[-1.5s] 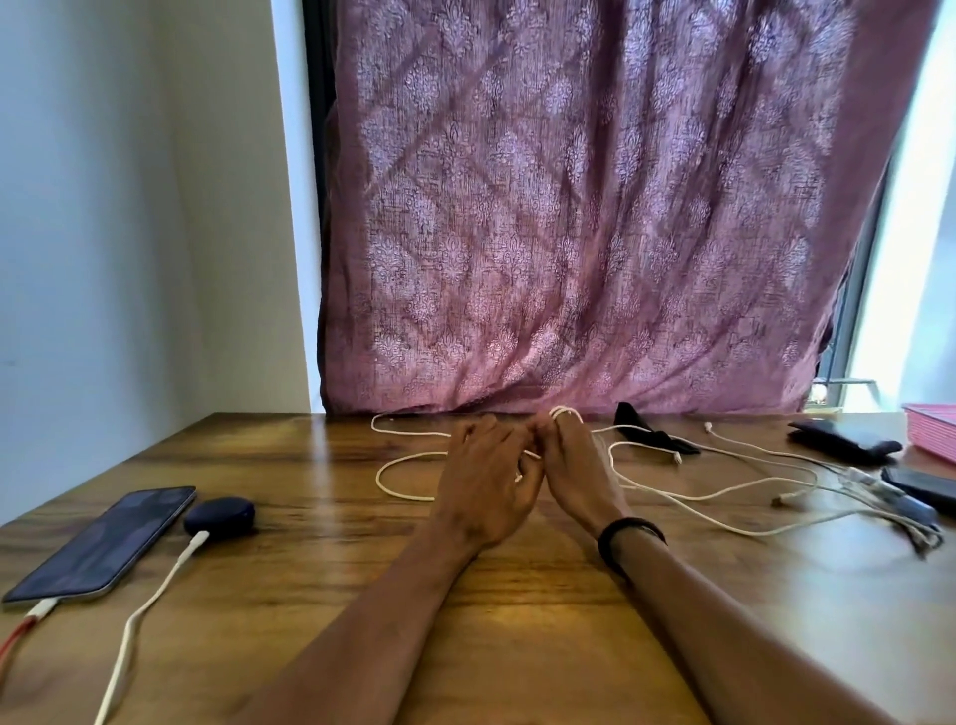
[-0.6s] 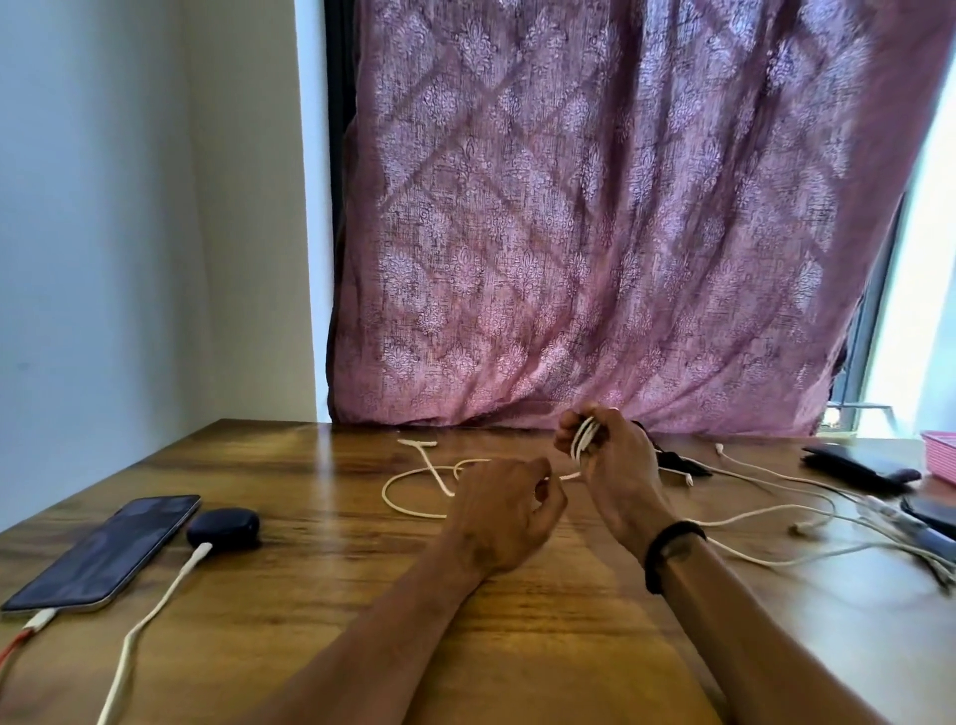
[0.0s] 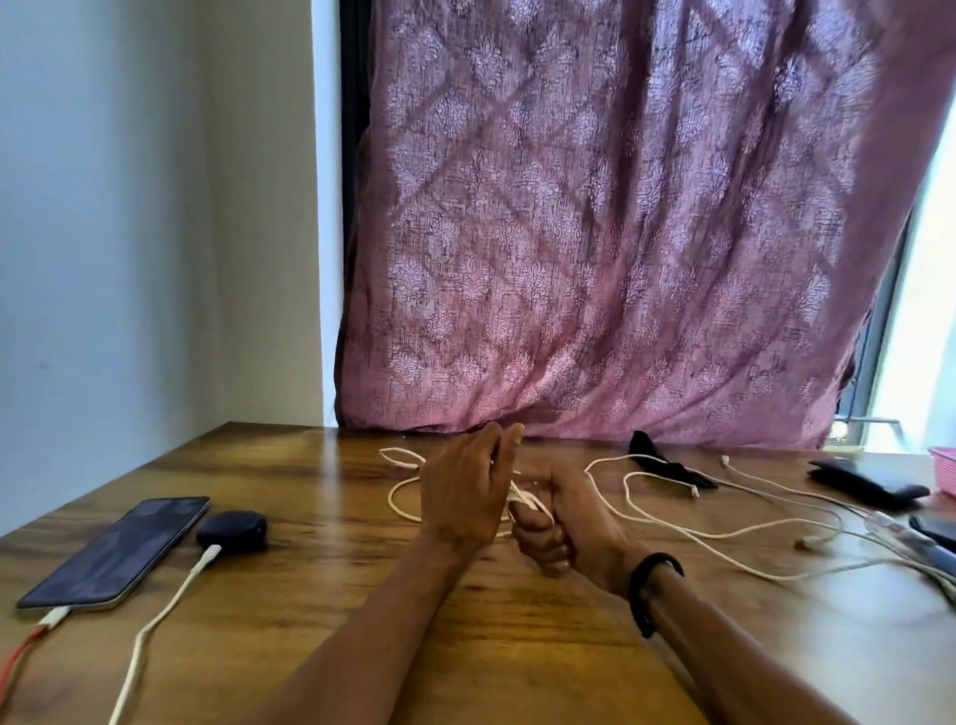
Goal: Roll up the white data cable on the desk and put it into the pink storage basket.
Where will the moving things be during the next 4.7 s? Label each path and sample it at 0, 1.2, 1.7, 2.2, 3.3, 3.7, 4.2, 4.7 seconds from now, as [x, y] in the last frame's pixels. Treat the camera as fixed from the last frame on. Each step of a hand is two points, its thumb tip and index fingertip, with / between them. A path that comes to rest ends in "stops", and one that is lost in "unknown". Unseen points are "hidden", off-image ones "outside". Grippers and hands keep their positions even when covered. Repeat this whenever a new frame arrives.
white data cable: [526, 499] [533, 491] [571, 449] [563, 461] [522, 469] [542, 470] [538, 470] [532, 467]
left hand: [512, 428]/[497, 461] [510, 424]/[501, 460] [554, 480]/[553, 474] [549, 486]/[560, 501] [505, 458]/[503, 467] [520, 455]/[530, 473] [532, 465]/[535, 463] [526, 461]/[519, 460]
right hand: [523, 468]/[542, 517] [539, 443]/[550, 511] [597, 428]/[622, 468] [582, 439]/[618, 476] [547, 464]/[555, 468] [545, 471]/[546, 467] [544, 473]/[542, 472] [537, 479]/[538, 472]

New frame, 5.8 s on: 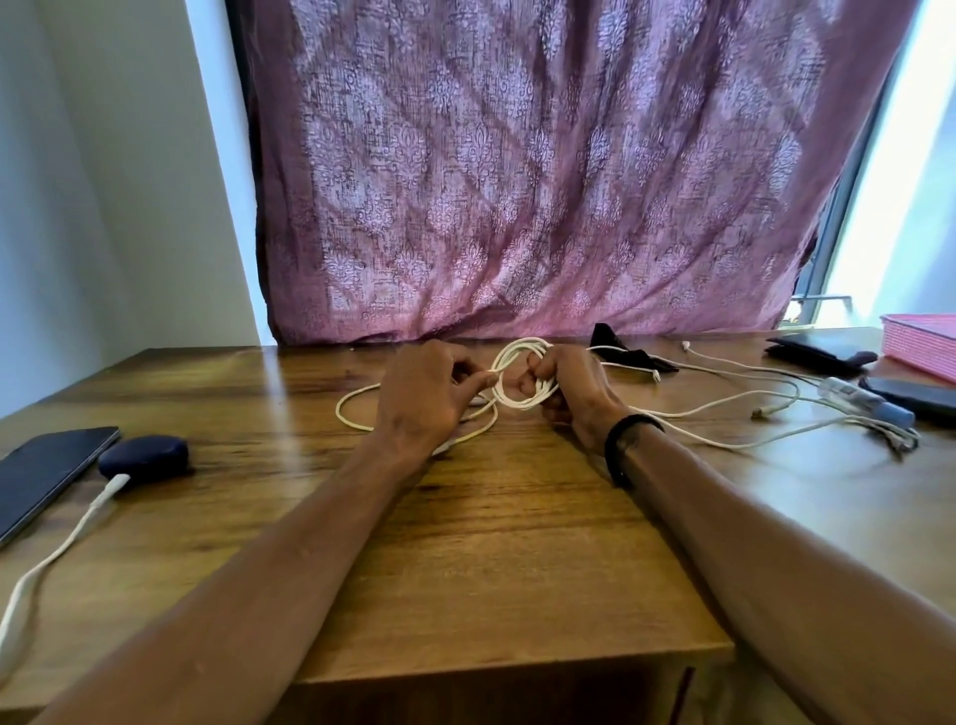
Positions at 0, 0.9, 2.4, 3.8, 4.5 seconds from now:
white data cable: [523, 372] [504, 351] [503, 368] [686, 391] outside
pink storage basket: [923, 344] [923, 344] [923, 344] [923, 344] outside
left hand: [501, 373]/[485, 374] [481, 364]/[490, 360] [494, 399]/[488, 365] [642, 358]/[613, 381] [951, 352]/[946, 354]
right hand: [542, 376]/[533, 375] [519, 365]/[499, 360] [519, 372]/[510, 361] [715, 384]/[716, 375] outside

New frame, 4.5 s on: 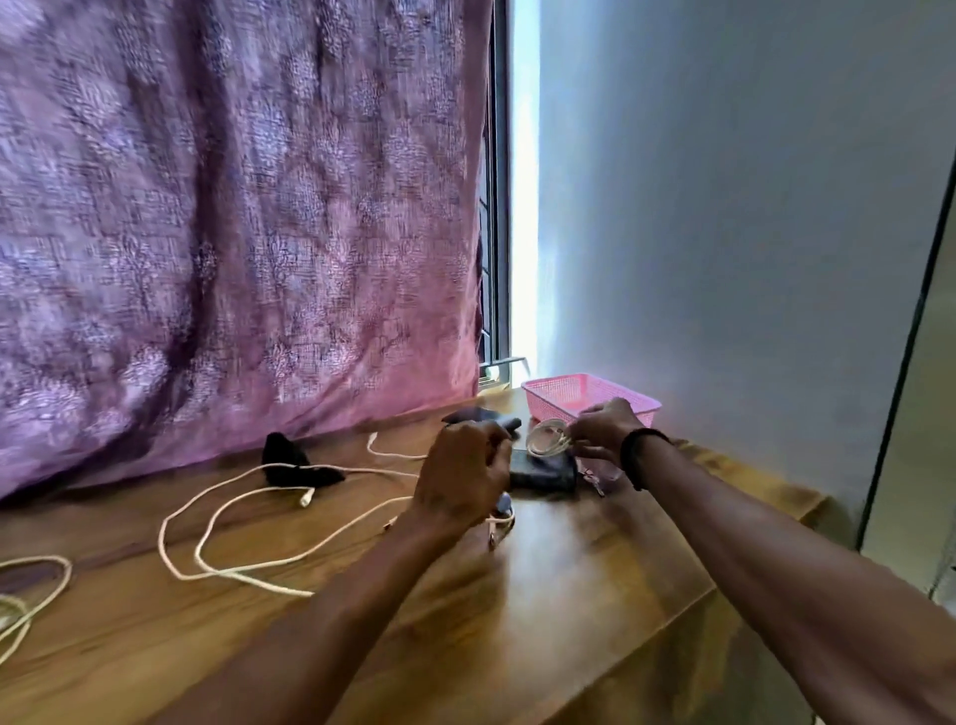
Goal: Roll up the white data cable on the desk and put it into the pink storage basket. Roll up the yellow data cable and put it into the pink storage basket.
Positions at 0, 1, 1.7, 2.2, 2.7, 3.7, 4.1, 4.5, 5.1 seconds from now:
white data cable: [548, 438] outside outside outside outside stops
yellow data cable: [22, 601] [22, 601] [22, 601] [22, 601] [22, 601] outside outside outside [36, 510]
pink storage basket: [586, 401] outside hidden hidden outside stops
left hand: [509, 441]/[511, 441] outside unknown
right hand: [573, 443]/[576, 429] outside outside outside outside/[37, 665] outside outside outside/[18, 617] [49, 457]/[4, 463]

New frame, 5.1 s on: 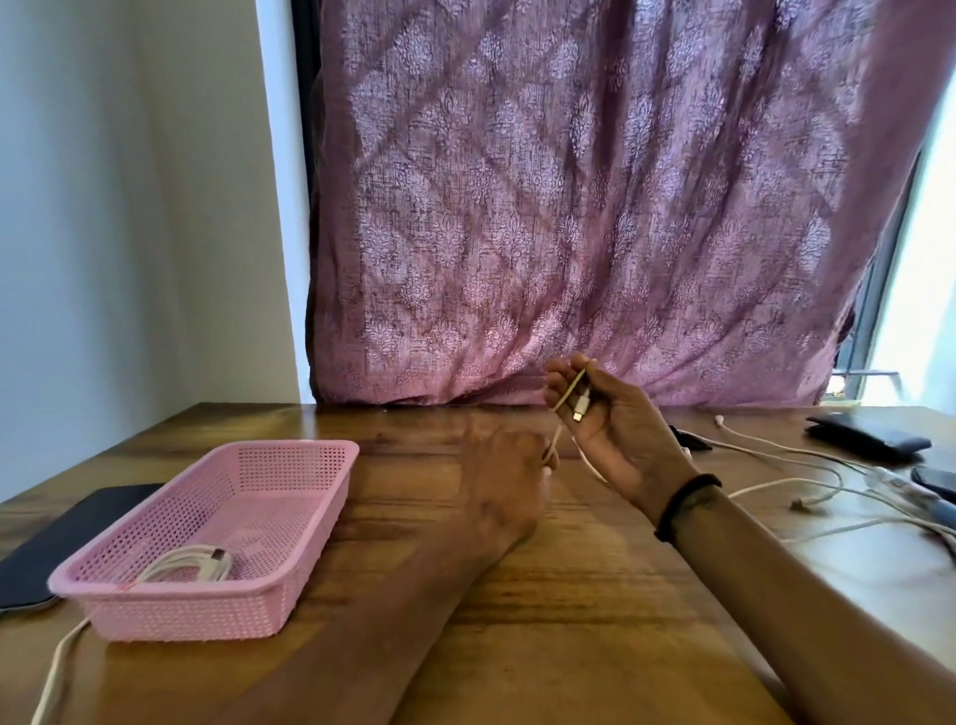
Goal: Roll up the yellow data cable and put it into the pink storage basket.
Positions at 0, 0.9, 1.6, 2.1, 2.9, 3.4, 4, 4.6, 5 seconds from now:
yellow data cable: [568, 401] [495, 460] [543, 424] [602, 374] [547, 394] [540, 451] [547, 436] [559, 438] [558, 416]
left hand: [551, 464]/[550, 467] [492, 402]/[480, 402] [513, 419]/[483, 409] [590, 441]/[561, 439] [544, 426]/[527, 454] [544, 403]/[530, 409] [537, 406]/[533, 426] [562, 431]/[563, 424] [546, 415]/[552, 418]
right hand: [583, 365]/[568, 362] [533, 379]/[543, 447] [576, 397]/[596, 413] [596, 369]/[585, 379] [573, 364]/[562, 376] [551, 407]/[546, 467] [555, 397]/[599, 434] [569, 385]/[596, 433] [548, 389]/[539, 418]

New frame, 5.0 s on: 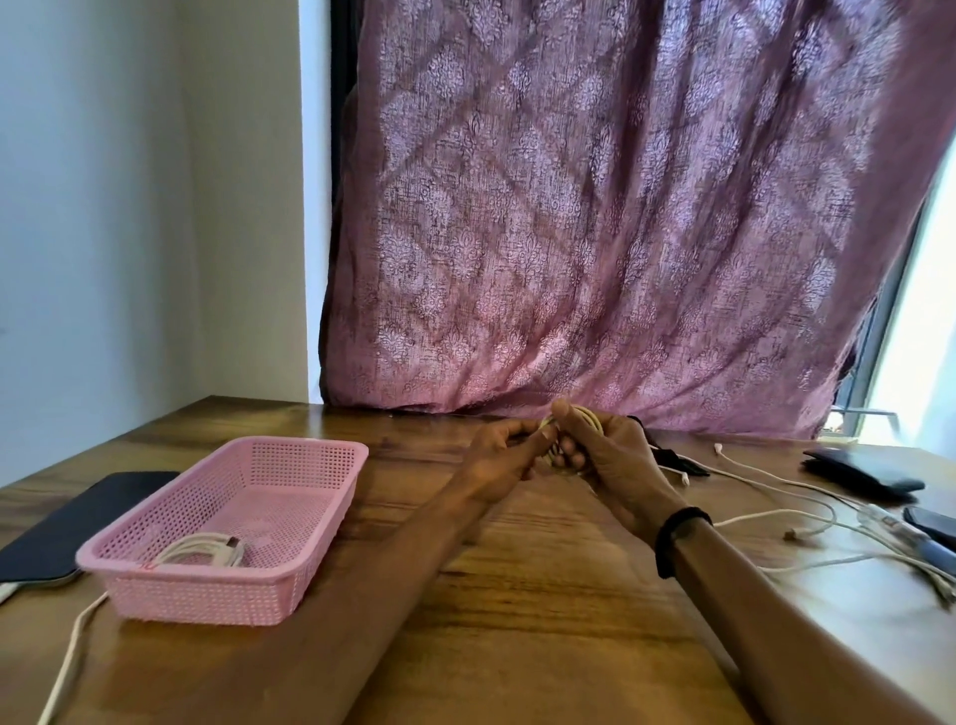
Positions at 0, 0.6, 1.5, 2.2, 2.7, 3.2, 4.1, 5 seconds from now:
yellow data cable: [571, 433] [551, 432] [539, 453] [547, 443] [541, 435] [546, 433] [527, 440] [555, 422]
left hand: [551, 431]/[557, 434] [536, 426]/[534, 415] [536, 442]/[514, 439] [506, 434]/[519, 423] [510, 436]/[512, 432] [529, 432]/[531, 433] [510, 427]/[512, 421] [538, 444]/[528, 419]
right hand: [556, 406]/[545, 434] [558, 409]/[537, 424] [553, 435]/[554, 454] [560, 427]/[566, 444] [553, 417]/[549, 443] [560, 418]/[555, 446] [533, 436]/[533, 463] [571, 423]/[545, 443]

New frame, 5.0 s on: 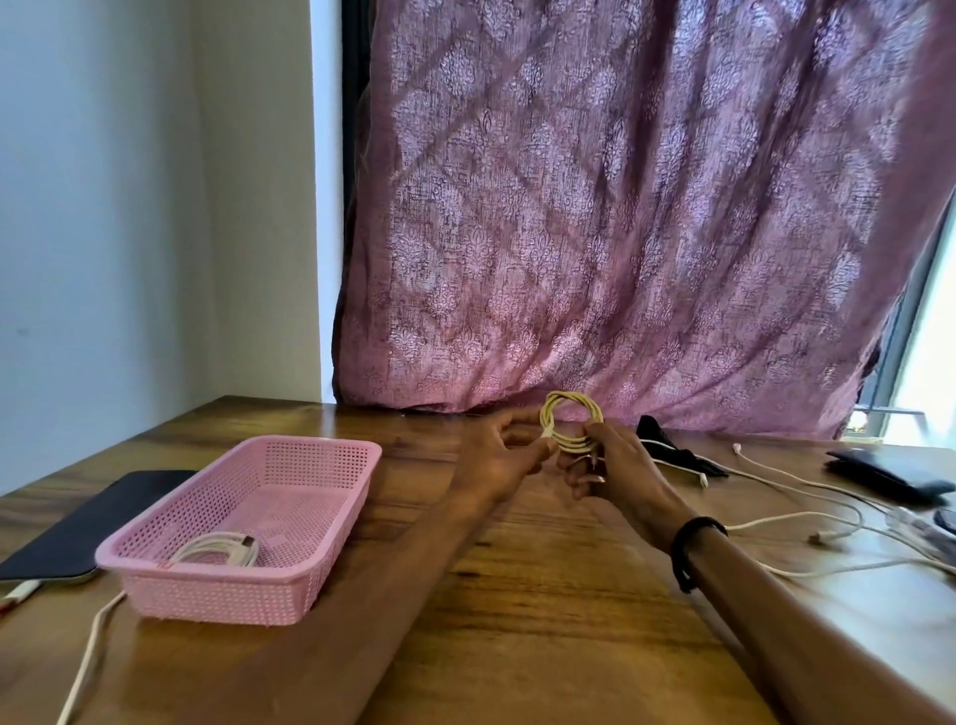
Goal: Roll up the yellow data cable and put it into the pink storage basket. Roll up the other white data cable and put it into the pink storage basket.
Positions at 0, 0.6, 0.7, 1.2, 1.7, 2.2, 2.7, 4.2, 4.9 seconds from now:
yellow data cable: [571, 422] [546, 448] [547, 449] [520, 449] [287, 434] [271, 504] stops
white data cable: [765, 517] [765, 517] [765, 517] [765, 517] [765, 517] [765, 517] [765, 517] [632, 445] [631, 466]
left hand: [553, 443]/[542, 418] [533, 441]/[519, 432] [535, 439]/[520, 431] [510, 444]/[504, 401] [231, 402]/[225, 420] [221, 425]/[217, 423] [585, 520]/[583, 518] [515, 379]/[533, 393] [586, 415]/[574, 455]
right hand: [586, 423]/[560, 443] [561, 448]/[562, 448] [563, 454]/[566, 453] [546, 457]/[541, 452] [315, 440]/[325, 431] [298, 475]/[302, 476] [619, 494]/[631, 478] [578, 460]/[578, 483] [604, 418]/[598, 463]

